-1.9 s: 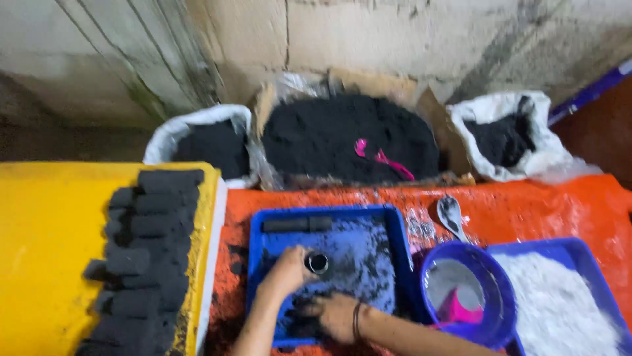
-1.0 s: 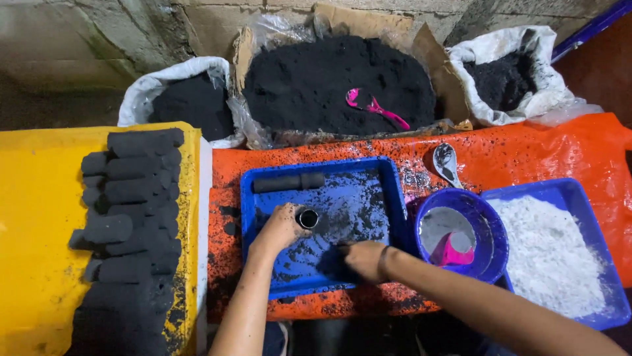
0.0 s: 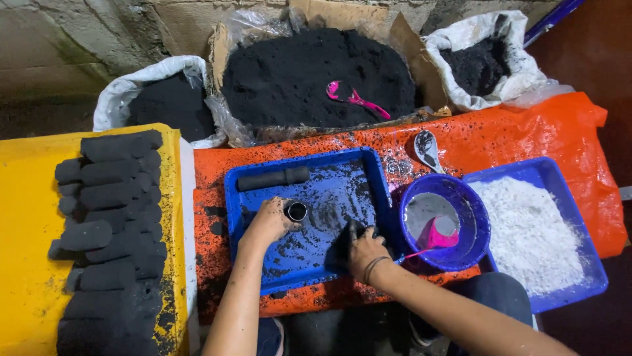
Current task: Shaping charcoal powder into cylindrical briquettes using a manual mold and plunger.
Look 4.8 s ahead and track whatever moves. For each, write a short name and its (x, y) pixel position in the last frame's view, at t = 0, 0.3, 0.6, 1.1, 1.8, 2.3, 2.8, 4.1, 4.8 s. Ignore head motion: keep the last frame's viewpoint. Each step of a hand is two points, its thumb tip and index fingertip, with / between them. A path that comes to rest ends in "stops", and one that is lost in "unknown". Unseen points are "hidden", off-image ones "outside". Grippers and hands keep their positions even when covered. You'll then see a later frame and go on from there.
left hand: (303, 222)/(300, 213) (303, 222)/(299, 212) (299, 225)/(294, 212) (285, 228)/(286, 212) (289, 222)/(286, 208) (292, 218)/(289, 209) (283, 224)/(285, 211) (294, 218)/(290, 214) (287, 216)/(282, 215)
right hand: (353, 263)/(355, 232) (343, 257)/(344, 255) (345, 241)/(347, 240) (301, 215)/(295, 209) (343, 252)/(349, 219) (318, 266)/(317, 262) (304, 219)/(303, 209) (342, 254)/(352, 249) (349, 248)/(358, 235)

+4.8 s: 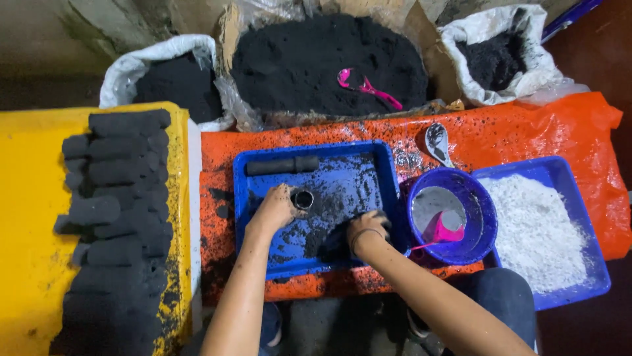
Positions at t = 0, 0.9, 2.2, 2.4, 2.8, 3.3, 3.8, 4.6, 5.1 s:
right hand: (354, 238)/(363, 226) (326, 250)/(331, 246) (318, 196)/(312, 187) (315, 199)/(313, 179) (321, 231)/(316, 196) (316, 228)/(312, 224) (312, 196)/(312, 190) (345, 251)/(354, 242) (335, 252)/(332, 246)

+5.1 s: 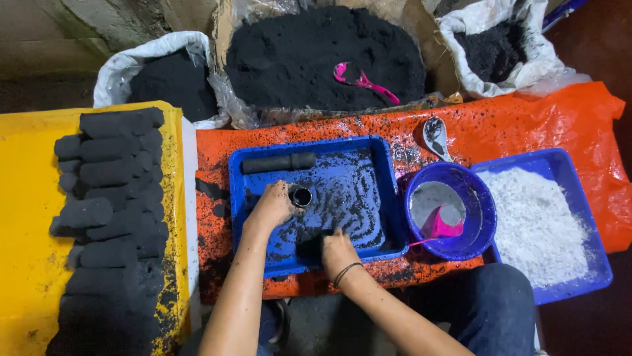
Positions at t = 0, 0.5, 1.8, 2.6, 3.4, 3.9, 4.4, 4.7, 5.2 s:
black cylindrical plunger: (278, 163) (278, 163) (278, 163) (278, 163) (348, 145) (321, 172) (307, 188) (299, 166) (298, 184)
left hand: (293, 202)/(285, 196) (297, 204)/(289, 193) (287, 214)/(285, 197) (296, 210)/(286, 195) (290, 200)/(288, 189) (294, 204)/(296, 204) (325, 189)/(327, 178) (306, 199)/(305, 183) (295, 205)/(296, 196)
right hand: (332, 249)/(329, 243) (329, 212)/(335, 210) (331, 239)/(329, 232) (317, 182)/(318, 176) (340, 150)/(354, 129) (313, 178)/(324, 144) (301, 205)/(292, 171) (287, 193)/(288, 163) (301, 201)/(303, 194)

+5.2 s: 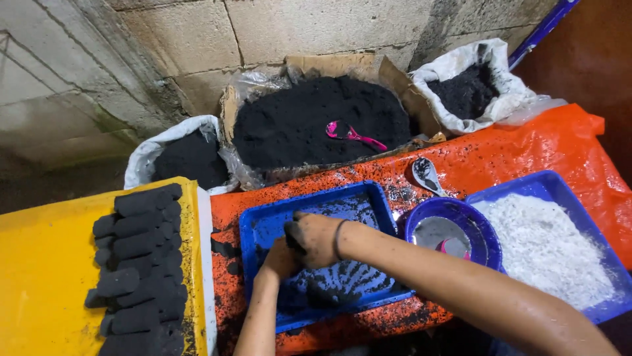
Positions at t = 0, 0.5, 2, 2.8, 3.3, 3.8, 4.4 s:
metal cylindrical mold: hidden hidden (293, 245) (295, 245) (291, 238) (298, 251) (301, 232)
black cylindrical plunger: (294, 238) (285, 247) (313, 253) (313, 254) (312, 252) (317, 260) (313, 244)
left hand: (304, 256)/(304, 247) (299, 259)/(300, 250) (309, 229)/(306, 243) (298, 223)/(301, 244) (305, 223)/(292, 241) (298, 219)/(306, 235) (293, 221)/(313, 224)
right hand: (298, 253)/(300, 247) (283, 242)/(291, 251) (294, 261)/(295, 248) (304, 254)/(297, 243) (296, 257)/(291, 246) (301, 260)/(304, 257) (312, 263)/(308, 245)

